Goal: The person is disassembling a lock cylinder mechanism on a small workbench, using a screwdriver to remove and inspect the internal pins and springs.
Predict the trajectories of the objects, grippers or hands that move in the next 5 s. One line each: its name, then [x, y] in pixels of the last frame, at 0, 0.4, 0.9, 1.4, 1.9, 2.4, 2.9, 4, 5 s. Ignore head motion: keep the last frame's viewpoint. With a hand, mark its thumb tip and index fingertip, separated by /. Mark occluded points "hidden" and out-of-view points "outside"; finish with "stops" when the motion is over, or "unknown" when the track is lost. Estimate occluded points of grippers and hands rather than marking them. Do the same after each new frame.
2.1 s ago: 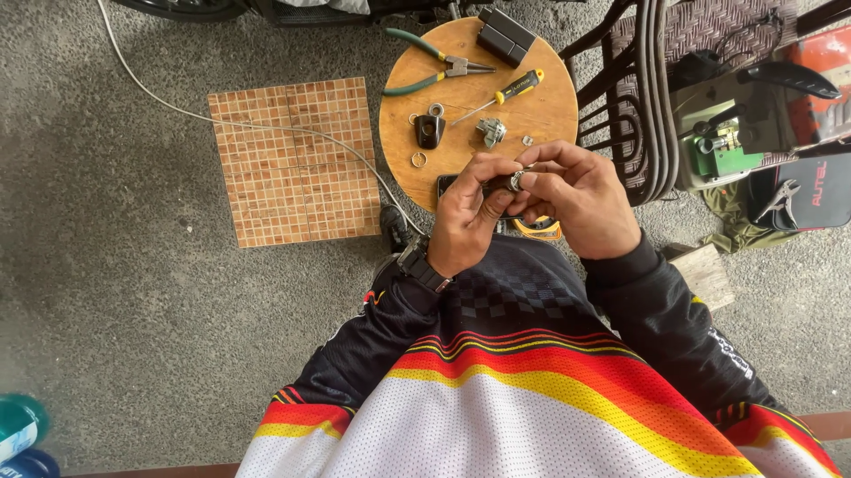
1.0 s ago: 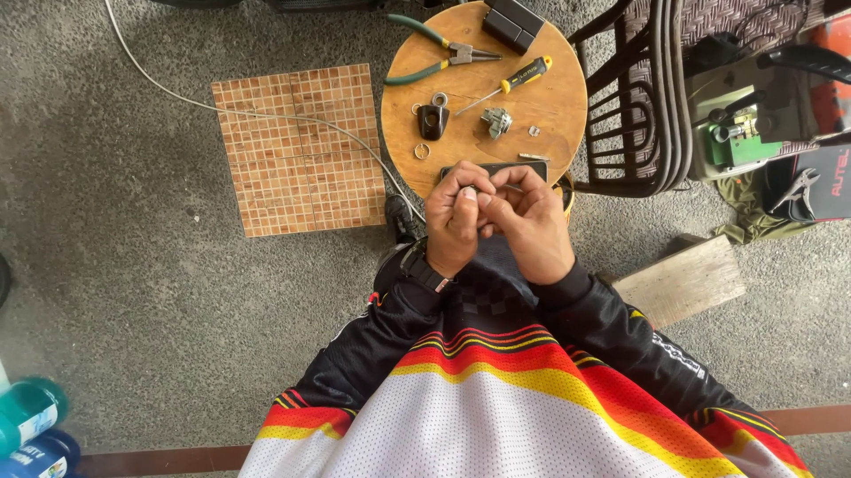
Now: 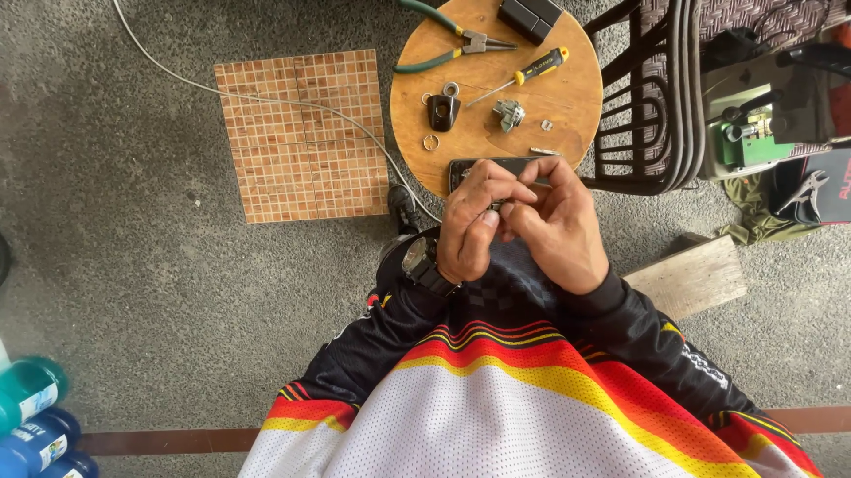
small metal lock cylinder core: [496, 207] [499, 207] [489, 199] [493, 203] [473, 192] [468, 185] [481, 173] [491, 180] [495, 150]
yellow and black screwdriver: [531, 72] [531, 72] [531, 72] [531, 72] [531, 72] [531, 72] [564, 71] [587, 141] [582, 176]
left hand: [493, 207]/[535, 190] [495, 204]/[536, 196] [487, 196]/[508, 188] [493, 206]/[513, 197] [474, 185]/[485, 180] [468, 184]/[478, 158] [484, 167]/[498, 134] [489, 181]/[512, 131] [491, 149]/[531, 125]
right hand: [506, 204]/[519, 179] [509, 206]/[522, 181] [508, 208]/[519, 183] [508, 206]/[519, 186] [516, 175]/[520, 162] [553, 109]/[553, 97] [569, 75]/[571, 67] [554, 125]/[562, 126] [535, 146]/[542, 147]

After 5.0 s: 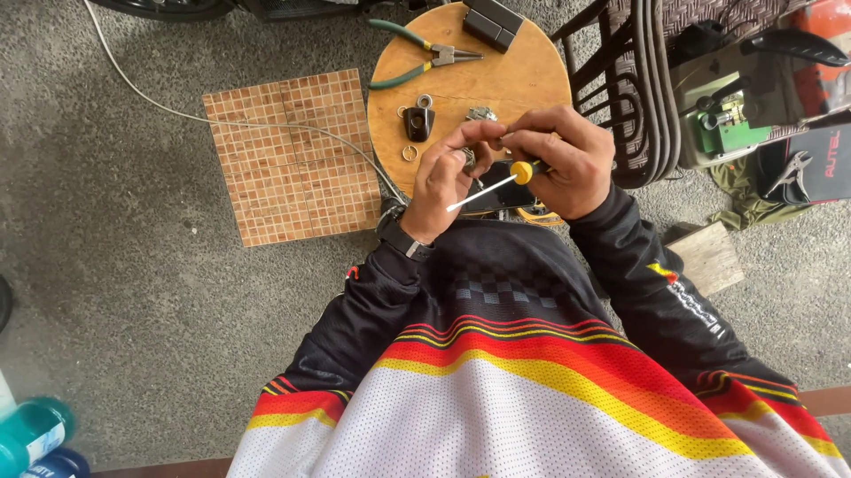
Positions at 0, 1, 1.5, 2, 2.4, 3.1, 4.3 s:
small metal lock cylinder core: [467, 157] [452, 162] [457, 159] [463, 154] [463, 148] [474, 172] [483, 178]
yellow and black screwdriver: [524, 171] [692, 163] [679, 182] [613, 123] [642, 151] [647, 177] [620, 238]
tiny square silver metal cap: [503, 141] [490, 154] [501, 155] [493, 149] hidden hidden hidden
left hand: [463, 156]/[499, 130] [444, 155]/[489, 153] [453, 152]/[500, 152] [461, 148]/[504, 123] [460, 149]/[489, 120] [473, 174]/[500, 147] [485, 179]/[508, 158]
right hand: [501, 149]/[508, 150] [698, 186]/[693, 129] [662, 155]/[666, 127] [610, 126]/[607, 100] [628, 152]/[635, 125] [652, 165]/[642, 150] [644, 218]/[660, 193]

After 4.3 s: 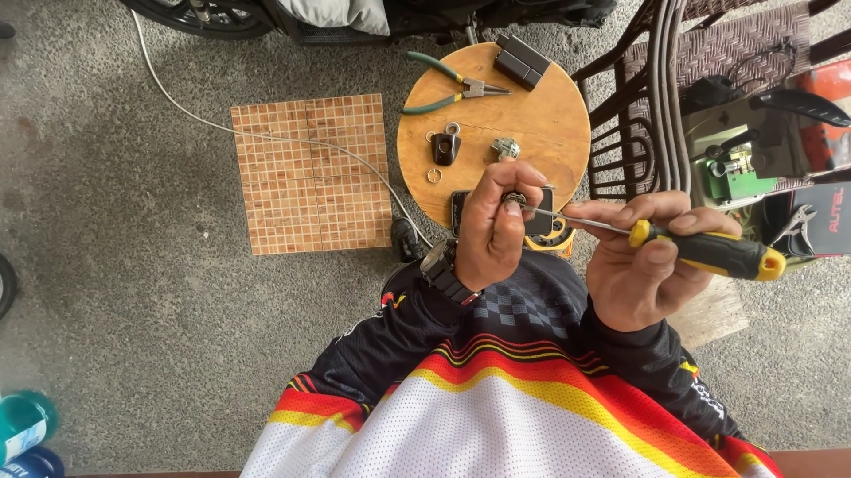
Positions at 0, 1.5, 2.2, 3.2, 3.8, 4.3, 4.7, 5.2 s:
small metal lock cylinder core: [515, 200] [529, 204] [527, 198] [532, 197] [529, 202] [537, 209] stops
yellow and black screwdriver: [678, 244] [670, 238] [657, 227] [657, 203] [648, 229] [664, 249] [682, 241] [640, 186]
left hand: [516, 201]/[540, 184] [527, 205]/[552, 180] [521, 200]/[552, 167] [533, 207]/[568, 161] [534, 213]/[575, 166] [531, 210]/[573, 174] [533, 217]/[575, 184] [533, 210]/[578, 169]
right hand: [668, 246]/[683, 225] [556, 212]/[586, 213] [553, 201]/[578, 206] [556, 187]/[579, 194] [547, 198]/[572, 202] [558, 210]/[583, 214] [563, 216]/[592, 218] [591, 213]/[596, 210]

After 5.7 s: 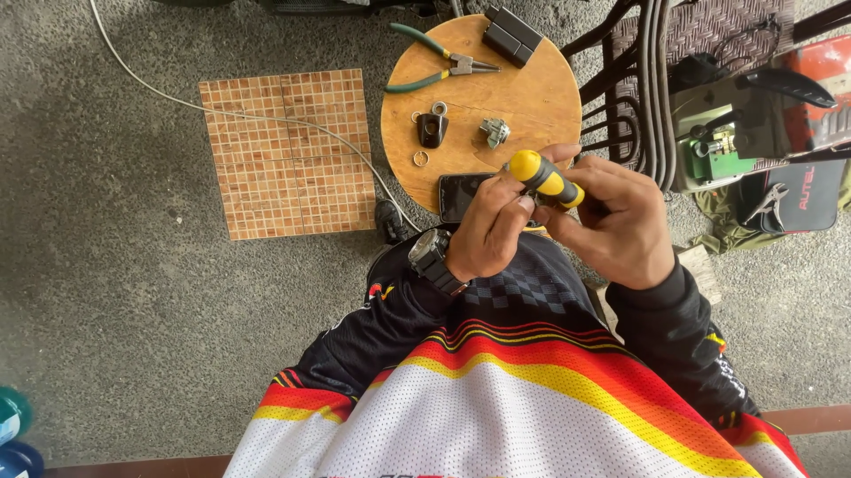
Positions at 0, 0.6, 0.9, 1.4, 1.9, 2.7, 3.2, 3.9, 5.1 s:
small metal lock cylinder core: [531, 197] [527, 196] [525, 195] [527, 189] [528, 183] [522, 178] [505, 153] [504, 164] [513, 168]
yellow and black screwdriver: [553, 185] [593, 151] [580, 184] [525, 198] [529, 151] [540, 132] [533, 116] [559, 126] [529, 116]
left hand: [531, 197]/[570, 164] [522, 197]/[568, 143] [522, 195]/[562, 140] [530, 191]/[562, 136] [530, 190]/[558, 126] [524, 182]/[539, 112] [504, 155]/[516, 103] [502, 158]/[507, 140] [517, 177]/[518, 150]
right hand: [532, 206]/[544, 188] [547, 180]/[552, 172] [563, 186]/[553, 187] [540, 196]/[542, 187] [546, 182]/[555, 182] [531, 177]/[539, 177] [513, 148]/[521, 168] [531, 162]/[533, 146] [524, 165]/[518, 164]

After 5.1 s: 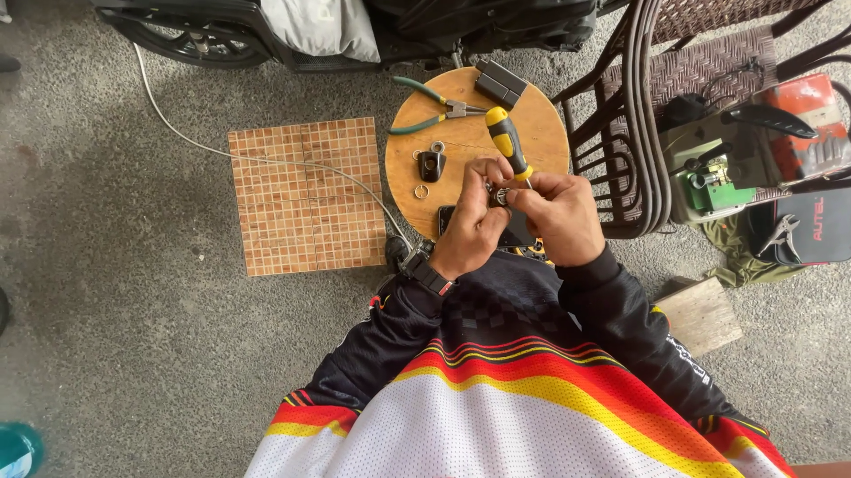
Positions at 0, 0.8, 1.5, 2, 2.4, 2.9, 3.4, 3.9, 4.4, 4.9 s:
small metal lock cylinder core: [500, 197] [506, 194] [497, 208] [491, 210] [491, 209] [455, 190] [485, 188] [482, 195] [484, 201] [481, 193]
yellow and black screwdriver: [512, 151] [522, 147] [514, 169] [512, 178] [499, 191] [536, 143] [527, 145] [556, 132] [557, 134] [562, 138]
left hand: [503, 204]/[502, 180] [504, 198]/[524, 182] [495, 207]/[518, 204] [489, 209]/[514, 209] [488, 206]/[515, 202] [448, 194]/[471, 197] [516, 192]/[512, 175] [516, 185]/[516, 179] stops
right hand: [510, 194]/[505, 194] [518, 196]/[512, 191] [510, 211]/[510, 211] [511, 213]/[507, 208] [508, 207]/[510, 205] [537, 166]/[538, 165] [534, 178]/[532, 185] [541, 174]/[534, 165] [532, 173]/[532, 167] [534, 179]/[535, 171]

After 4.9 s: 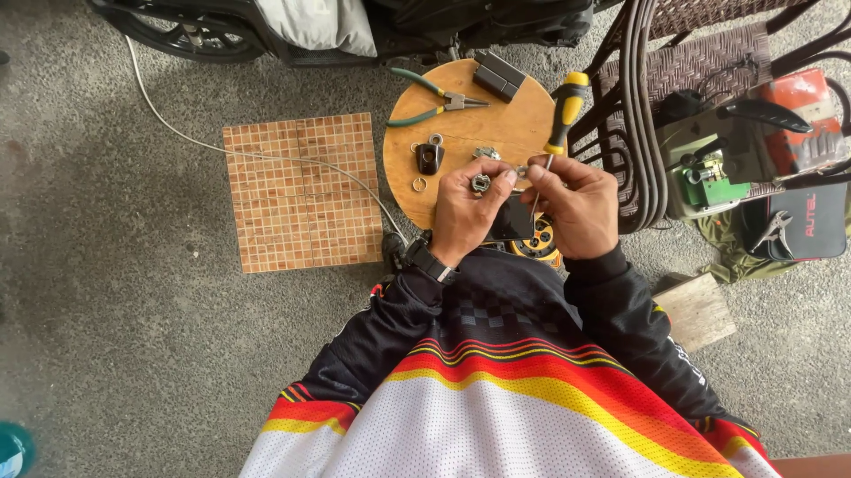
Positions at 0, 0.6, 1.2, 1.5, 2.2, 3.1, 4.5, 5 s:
small metal lock cylinder core: [480, 183] [485, 182] [483, 183] [481, 187] [482, 190] [486, 187] [512, 183] [513, 183]
yellow and black screwdriver: [561, 127] [645, 191] [609, 230] [604, 227] [578, 228] [613, 205] [611, 192] [601, 201]
left hand: [512, 173]/[516, 174] [521, 171]/[525, 175] [516, 170]/[521, 176] [516, 172]/[517, 175] [517, 177]/[520, 180] [534, 177]/[527, 162] [513, 190]/[521, 171] [519, 191]/[528, 170]
right hand: [533, 169]/[533, 161] [561, 175]/[574, 178] [528, 193]/[547, 196] [530, 187]/[549, 187] [516, 187]/[522, 178] [534, 172]/[550, 164] [520, 173]/[539, 166] [512, 179]/[530, 171]

